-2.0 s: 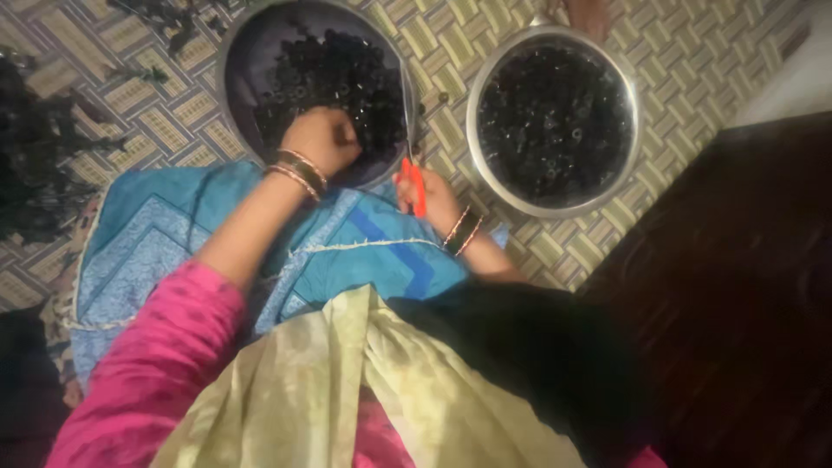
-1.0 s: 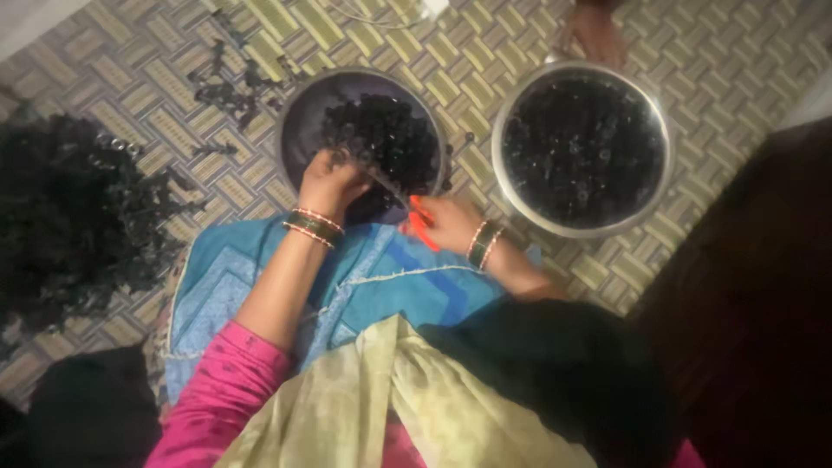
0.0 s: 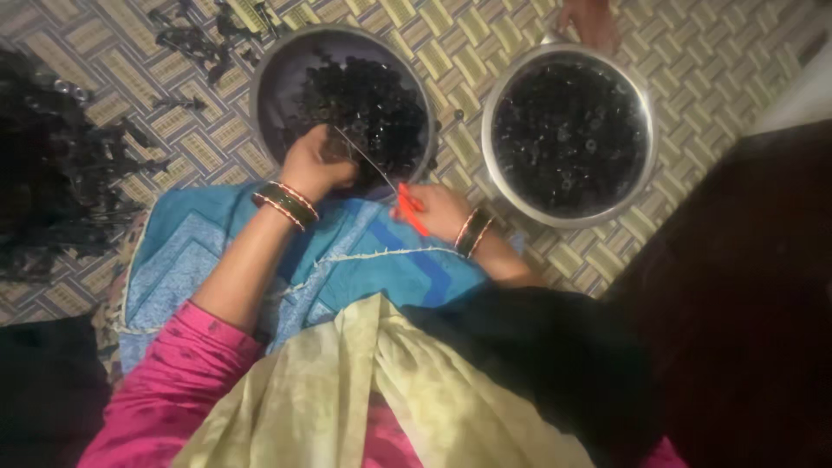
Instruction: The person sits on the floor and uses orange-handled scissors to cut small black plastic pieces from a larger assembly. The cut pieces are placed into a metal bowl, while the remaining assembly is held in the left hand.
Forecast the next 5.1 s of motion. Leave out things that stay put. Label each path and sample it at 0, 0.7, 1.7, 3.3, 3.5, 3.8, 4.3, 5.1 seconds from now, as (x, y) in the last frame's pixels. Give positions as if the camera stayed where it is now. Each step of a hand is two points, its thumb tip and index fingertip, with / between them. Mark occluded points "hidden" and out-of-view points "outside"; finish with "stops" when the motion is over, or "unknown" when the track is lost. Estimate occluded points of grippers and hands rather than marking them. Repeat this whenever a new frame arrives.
orange-handled scissors: (393, 189) (383, 190) (389, 186) (391, 180) (401, 173) (424, 162) (399, 169) (385, 182)
black plastic ring assembly: (338, 147) (341, 156) (331, 147) (333, 150) (212, 76) hidden hidden hidden
black plastic ring assembly: hidden hidden hidden hidden hidden (319, 138) (335, 135) (343, 142)
left hand: (353, 168)/(348, 144) (360, 179)/(357, 154) (339, 154)/(335, 149) (334, 166)/(331, 147) (256, 67)/(276, 83) (343, 172)/(334, 153) (349, 152)/(347, 138) (359, 166)/(353, 147)
right hand: (391, 212)/(400, 213) (383, 218)/(393, 215) (392, 218)/(396, 216) (396, 207)/(393, 212) (408, 202)/(405, 207) (410, 194)/(407, 195) (397, 203)/(401, 201) (383, 213)/(393, 208)

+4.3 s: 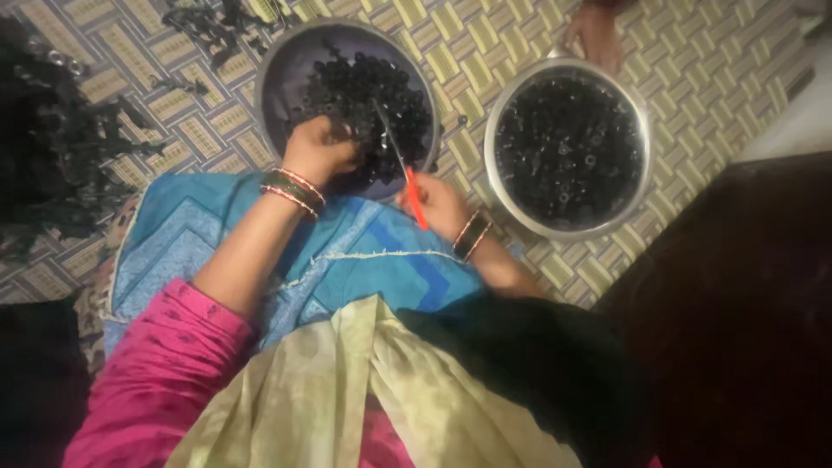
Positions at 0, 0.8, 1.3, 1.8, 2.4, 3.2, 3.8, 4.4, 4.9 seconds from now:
orange-handled scissors: (403, 166) (390, 178) (392, 181) (399, 176) (393, 189) (394, 181) (400, 174) stops
black plastic ring assembly: (342, 127) (350, 135) (356, 153) (344, 145) (356, 152) (365, 163) hidden hidden hidden
left hand: (355, 145)/(353, 132) (364, 161)/(359, 141) (369, 177)/(369, 155) (352, 153)/(351, 147) (365, 163)/(356, 153) (367, 180)/(364, 155) (278, 63)/(278, 63) (291, 141)/(287, 138) (275, 63)/(277, 46)
right hand: (398, 200)/(403, 198) (387, 209)/(396, 206) (388, 209)/(395, 205) (397, 207)/(394, 202) (387, 219)/(409, 215) (401, 214)/(398, 213) (404, 203)/(401, 212) stops

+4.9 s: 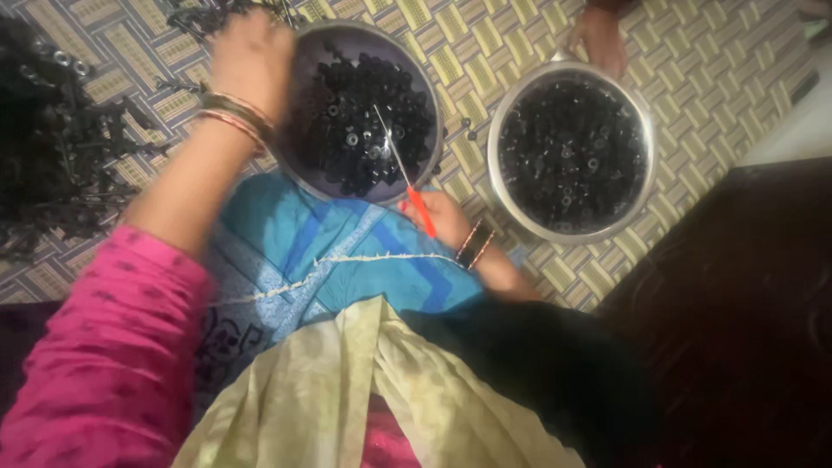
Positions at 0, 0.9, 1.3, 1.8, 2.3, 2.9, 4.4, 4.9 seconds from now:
orange-handled scissors: (404, 175) (421, 168) (407, 172) (395, 181) (389, 187) stops
black plastic ring assembly: hidden (313, 129) (335, 125) (340, 122) (348, 140) (351, 156) (350, 153) (363, 163)
left hand: (278, 64)/(280, 47) (317, 161)/(314, 161) (326, 135)/(326, 132) (348, 145)/(336, 120) (368, 167)/(352, 141) (364, 179)/(362, 153) (359, 165)/(352, 153) (365, 178)/(361, 165)
right hand: (407, 208)/(401, 214) (408, 203)/(414, 206) (397, 208)/(407, 207) (390, 215)/(402, 205) (383, 218)/(406, 206) (384, 217)/(401, 209) (383, 223)/(403, 213) (393, 222)/(393, 219)

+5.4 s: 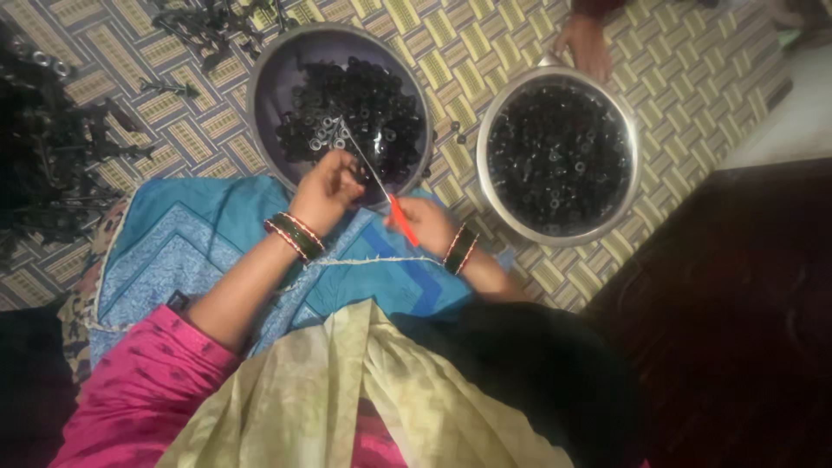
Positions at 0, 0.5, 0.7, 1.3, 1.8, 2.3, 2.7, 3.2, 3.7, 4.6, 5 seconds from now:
orange-handled scissors: (383, 189) (391, 185) (393, 184) (397, 173) (388, 184) (388, 186) (385, 187) (390, 183) (395, 186) (387, 189) (387, 183)
black plastic ring assembly: (356, 172) (228, 57) hidden hidden hidden hidden hidden hidden hidden hidden hidden
black plastic ring assembly: hidden hidden (332, 108) (336, 122) (343, 135) (346, 145) (349, 154) (347, 161) (340, 140) (355, 160) (361, 169)
left hand: (356, 187)/(354, 169) (265, 44)/(280, 57) (336, 115)/(330, 118) (336, 144)/(323, 103) (356, 155)/(348, 134) (362, 169)/(354, 142) (365, 179)/(364, 149) (355, 185)/(362, 165) (340, 148)/(338, 133) (364, 174)/(359, 160) (361, 186)/(360, 169)
right hand: (391, 226)/(391, 224) (394, 216)/(392, 220) (396, 215)/(393, 221) (398, 208)/(397, 208) (383, 218)/(402, 204) (384, 218)/(396, 219) (386, 223)/(400, 223) (394, 216)/(390, 219) stops

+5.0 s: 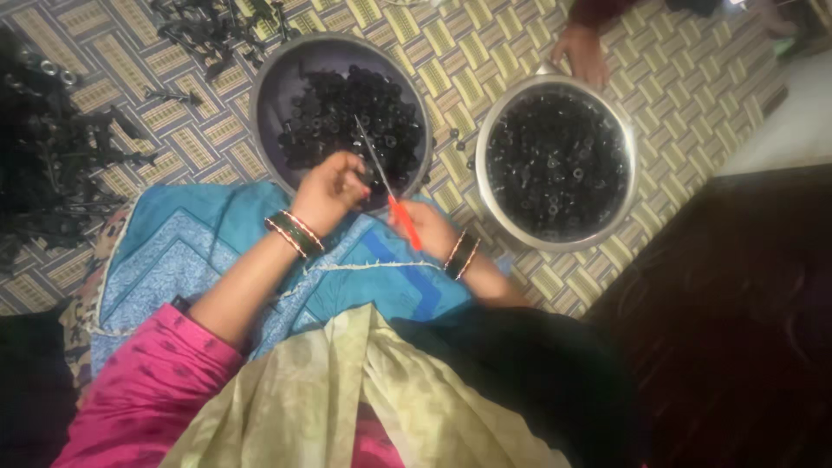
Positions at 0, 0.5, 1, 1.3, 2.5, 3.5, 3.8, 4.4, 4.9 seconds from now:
orange-handled scissors: (387, 189) (409, 181) (415, 181) (411, 178) (389, 190) (385, 193) (387, 194) (393, 185) (385, 196)
black plastic ring assembly: (361, 174) (233, 37) hidden hidden hidden hidden hidden hidden hidden
black plastic ring assembly: hidden hidden (333, 94) (340, 131) (351, 153) (352, 161) (345, 162) (333, 153) (350, 160)
left hand: (362, 191)/(361, 175) (243, 40)/(259, 44) (340, 117)/(346, 110) (322, 162)/(326, 162) (364, 177)/(361, 155) (370, 183)/(369, 156) (355, 190)/(360, 162) (348, 169)/(348, 157) (357, 168)/(351, 160)
right hand: (394, 226)/(392, 225) (411, 212)/(406, 214) (411, 214)/(409, 217) (391, 225)/(400, 205) (386, 220)/(402, 213) (386, 226)/(393, 226) (392, 223)/(387, 218) (391, 216)/(389, 214) (385, 227)/(399, 220)

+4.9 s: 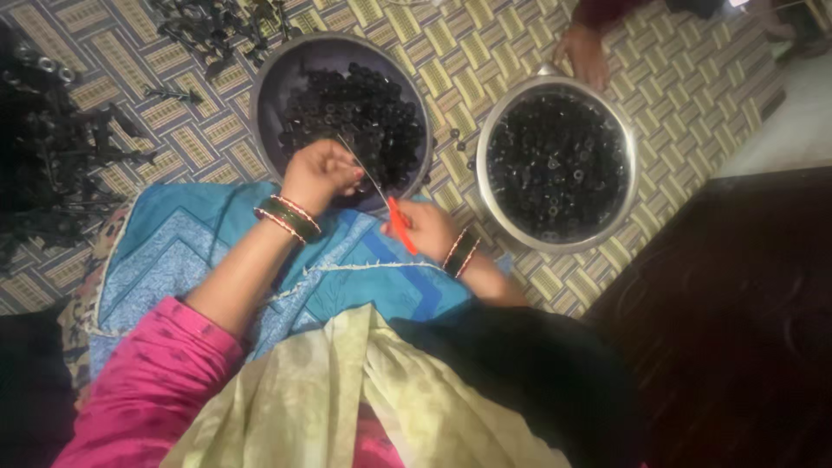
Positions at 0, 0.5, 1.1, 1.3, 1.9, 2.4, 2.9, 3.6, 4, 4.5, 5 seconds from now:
orange-handled scissors: (383, 198) (386, 193) (389, 187) (393, 187) (401, 191) (404, 177) (392, 192) stops
black plastic ring assembly: (348, 161) (357, 168) (358, 172) (317, 118) hidden hidden hidden hidden hidden hidden hidden
black plastic ring assembly: hidden hidden hidden hidden (363, 86) (352, 114) (354, 135) (353, 152) (352, 155) (351, 158) (336, 153)
left hand: (356, 170)/(349, 161) (363, 181)/(360, 169) (357, 193)/(360, 167) (324, 120)/(319, 104) (356, 75)/(349, 83) (355, 140)/(333, 96) (359, 159)/(348, 143) (371, 176)/(368, 154) (367, 178)/(366, 157) (362, 187)/(367, 159) (350, 172)/(355, 161)
right hand: (384, 229)/(398, 222) (390, 228)/(393, 226) (394, 219)/(389, 219) (398, 220)/(394, 223) (401, 227)/(399, 228) (399, 209)/(398, 207) (385, 221)/(399, 211) (389, 214)/(390, 220) (387, 225)/(397, 225) (389, 222)/(393, 223) (392, 219)/(399, 225)

